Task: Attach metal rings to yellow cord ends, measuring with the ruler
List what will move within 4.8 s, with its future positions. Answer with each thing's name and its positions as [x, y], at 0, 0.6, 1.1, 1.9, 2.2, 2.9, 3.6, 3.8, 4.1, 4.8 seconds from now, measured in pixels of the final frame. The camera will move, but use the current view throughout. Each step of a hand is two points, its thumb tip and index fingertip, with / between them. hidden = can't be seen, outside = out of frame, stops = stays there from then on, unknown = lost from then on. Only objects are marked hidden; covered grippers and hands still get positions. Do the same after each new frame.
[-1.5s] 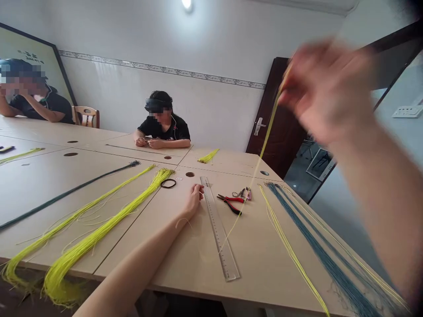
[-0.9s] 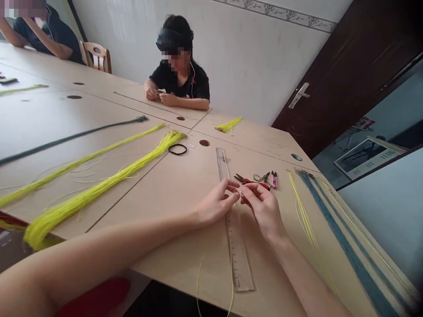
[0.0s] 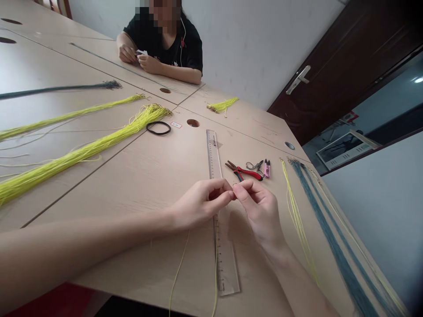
single yellow cord with metal ring ends: [216, 260] [217, 249] [217, 251] stops
red-handled pliers: [242, 173] [242, 173] [242, 173] [242, 173] [242, 173] [242, 173] [242, 173] [242, 173] [241, 173] [253, 170]
right hand: [235, 184]/[233, 194] [234, 189]/[232, 192] [236, 193]/[235, 197] [239, 194]/[235, 197] [238, 195]/[238, 202] [238, 197]/[238, 203] [241, 191]/[240, 196] [244, 179]/[248, 169] [241, 180]/[248, 170] [249, 172]/[249, 175]

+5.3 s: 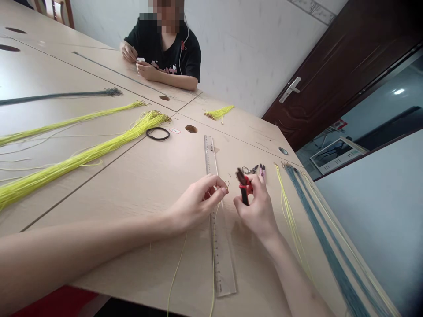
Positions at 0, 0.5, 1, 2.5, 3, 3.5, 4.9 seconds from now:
single yellow cord with metal ring ends: [213, 251] [214, 251] [214, 252] [215, 252] [178, 266] [175, 257] [179, 252]
red-handled pliers: [244, 186] [237, 191] [238, 192] [240, 193] [234, 195] [233, 195] [241, 192]
left hand: [226, 189]/[224, 197] [226, 186]/[224, 196] [224, 184]/[223, 195] [223, 183]/[219, 194] [224, 215]/[219, 225] [228, 185]/[222, 199] [221, 184]/[216, 190]
right hand: [238, 197]/[239, 184] [241, 200]/[235, 187] [243, 200]/[235, 190] [239, 199]/[239, 201] [231, 199]/[241, 207] [232, 201]/[240, 208] [236, 197]/[239, 203]

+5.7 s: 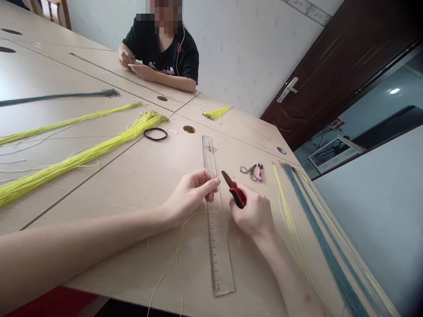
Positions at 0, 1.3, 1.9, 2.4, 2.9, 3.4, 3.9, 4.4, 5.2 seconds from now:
left hand: [222, 179]/[216, 189] [226, 192]/[221, 200] [225, 199]/[223, 207] [227, 198]/[221, 206] [225, 199]/[220, 207] [226, 199]/[221, 206] [224, 199]/[221, 206] stops
right hand: [233, 197]/[235, 201] [231, 187]/[229, 190] [226, 194]/[222, 200] [227, 196]/[226, 201] [228, 196]/[227, 201] [228, 197]/[228, 202] [229, 199]/[230, 206] [229, 198]/[227, 203] [230, 200]/[231, 205]

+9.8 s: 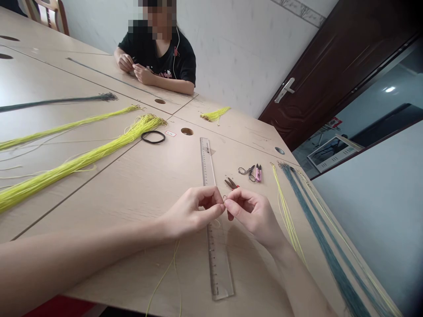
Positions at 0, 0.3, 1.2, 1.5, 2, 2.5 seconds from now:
single yellow cord with metal ring ends: [174, 257] [174, 257] [174, 257] [174, 257] [167, 270] [166, 270]
left hand: [226, 207]/[221, 215] [225, 207]/[220, 215] [226, 206]/[220, 214] [227, 207]/[221, 216] [231, 229]/[221, 239] [231, 229]/[221, 239]
right hand: [225, 201]/[227, 208] [226, 206]/[227, 210] [234, 197]/[236, 202] [232, 195]/[232, 208] [229, 212]/[234, 227] [229, 214]/[233, 228]

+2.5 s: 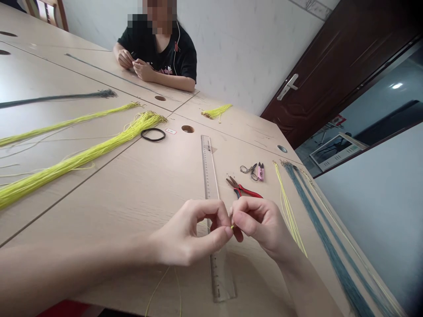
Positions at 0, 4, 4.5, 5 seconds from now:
right hand: [231, 215]/[236, 230] [269, 188]/[269, 195] [204, 145]/[206, 153] [150, 114]/[154, 115]

